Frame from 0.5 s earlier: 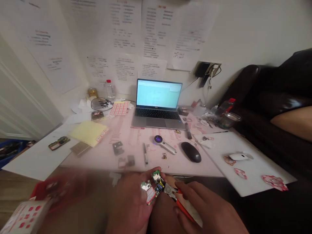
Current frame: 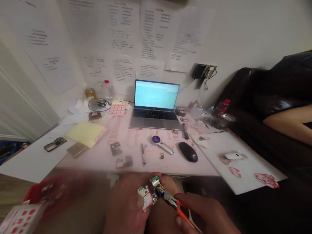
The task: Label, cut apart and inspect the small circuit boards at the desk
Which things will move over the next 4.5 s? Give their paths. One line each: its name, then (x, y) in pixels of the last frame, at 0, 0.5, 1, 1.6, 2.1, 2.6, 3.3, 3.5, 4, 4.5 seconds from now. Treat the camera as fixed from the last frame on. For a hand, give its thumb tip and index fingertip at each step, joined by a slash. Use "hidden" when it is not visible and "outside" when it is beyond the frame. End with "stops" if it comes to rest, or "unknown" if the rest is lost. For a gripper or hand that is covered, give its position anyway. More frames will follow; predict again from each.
orange-handled cutting pliers: (178, 196) (182, 195) (176, 180) (168, 173) (168, 172) (173, 171) (168, 171) (168, 171) (169, 171) (185, 160)
green circuit board with label and yellow parts: (151, 192) (157, 190) (149, 164) (152, 169) (158, 168) (165, 166) (154, 162) (154, 162) (155, 162) (147, 158)
left hand: (141, 192)/(149, 176) (150, 195)/(152, 171) (150, 161)/(147, 154) (153, 166)/(148, 159) (154, 157)/(153, 155) (159, 156)/(158, 154) (150, 157)/(147, 152) (150, 157)/(147, 153) (150, 155)/(147, 152) (145, 148)/(142, 146)

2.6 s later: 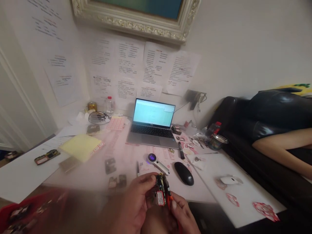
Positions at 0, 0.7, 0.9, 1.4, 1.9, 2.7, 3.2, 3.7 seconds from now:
orange-handled cutting pliers: (169, 195) (164, 194) (164, 194) (164, 195) (182, 182) (174, 189) (161, 178) (162, 184)
green circuit board with label and yellow parts: (161, 189) (150, 184) (150, 183) (151, 183) (143, 178) (156, 184) (152, 185) (150, 180)
left hand: (156, 176)/(154, 174) (146, 176)/(143, 171) (146, 177)/(144, 172) (146, 175)/(144, 171) (141, 167)/(139, 164) (156, 183)/(149, 175) (110, 182)/(110, 176) (109, 173)/(111, 158)
right hand: (171, 200)/(159, 193) (168, 199)/(164, 189) (167, 198)/(164, 189) (164, 197)/(164, 214) (178, 184)/(177, 190) (162, 188)/(165, 189) (156, 182)/(158, 182) (156, 187)/(161, 180)

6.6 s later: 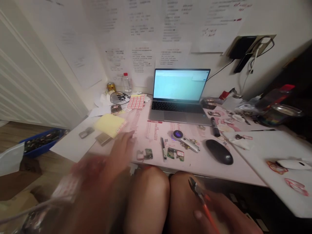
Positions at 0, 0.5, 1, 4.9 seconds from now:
orange-handled cutting pliers: hidden hidden (268, 165) (259, 165)
left hand: (134, 139)/(136, 133) (144, 159)/(147, 146) (142, 152)/(144, 143) (247, 201)/(246, 184)

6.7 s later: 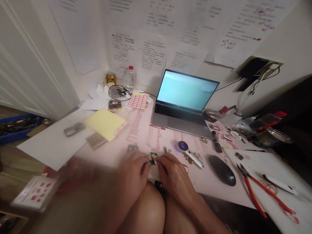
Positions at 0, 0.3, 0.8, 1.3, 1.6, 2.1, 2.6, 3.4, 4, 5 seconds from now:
small notched green circuit board: (133, 149) (133, 149) (133, 149) (133, 149) (133, 155) (134, 157) (128, 157) (128, 157) (129, 157) (130, 155)
small white tissue wipe: (157, 161) (158, 164) (157, 164) (171, 157) (164, 156) (148, 150) (149, 154) (141, 157) (135, 159) hidden
left hand: (145, 162)/(150, 162) (145, 162)/(150, 162) (145, 162)/(150, 162) (145, 162)/(150, 162) (131, 163)/(130, 152) (130, 165)/(132, 150) (118, 153)/(120, 153) (122, 163)/(126, 155) (119, 164)/(126, 154) (120, 162)/(122, 148)
right hand: (162, 163)/(153, 163) (164, 164)/(156, 165) (163, 163)/(156, 165) (171, 158)/(166, 160) (164, 154)/(160, 155) (150, 148)/(145, 149) (153, 152)/(147, 155) (138, 164)/(132, 168) (138, 161)/(133, 167) (139, 158)/(133, 164)

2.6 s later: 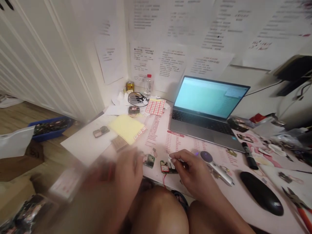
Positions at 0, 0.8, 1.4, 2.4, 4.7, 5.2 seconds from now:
white handheld magnifier with light: (215, 167) (215, 167) (215, 167) (215, 167) (215, 167) (212, 160)
small white tissue wipe: (171, 160) (161, 162) (155, 163) hidden (231, 188) (244, 188)
left hand: (140, 155)/(141, 156) (142, 165)/(146, 158) (140, 166)/(146, 157) (140, 164)/(142, 150) (128, 165)/(130, 161) (168, 166)/(176, 161)
right hand: (175, 158)/(169, 160) (157, 168)/(151, 172) (158, 165)/(153, 171) (159, 163)/(153, 168) (239, 193)/(227, 189) (218, 168)/(218, 167)

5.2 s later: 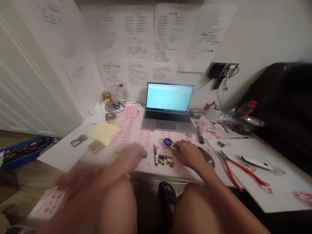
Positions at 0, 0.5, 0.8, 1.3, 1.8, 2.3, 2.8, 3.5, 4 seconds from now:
small green circuit board with label: (142, 155) (158, 132) (155, 137) (154, 136) (154, 136) (155, 135) (155, 134) (154, 134) (155, 140)
white handheld magnifier with light: (173, 146) (181, 124) (170, 143) (166, 141) (166, 140) (167, 139) (167, 138) (167, 138) (172, 137)
small white tissue wipe: (180, 156) (186, 154) hidden hidden hidden hidden hidden hidden hidden
left hand: (139, 157)/(145, 152) (164, 137)/(161, 130) (164, 142)/(160, 134) (162, 141)/(158, 134) (162, 142)/(160, 137) (162, 142)/(160, 135) (163, 142)/(160, 135) (162, 140)/(160, 137) (156, 133)/(154, 141)
right hand: (176, 150)/(177, 150) (181, 129)/(178, 129) (170, 140)/(167, 150) (165, 138)/(163, 146) (166, 138)/(162, 142) (166, 138)/(162, 141) (166, 137)/(162, 142) (166, 137)/(162, 140) (172, 134)/(169, 138)

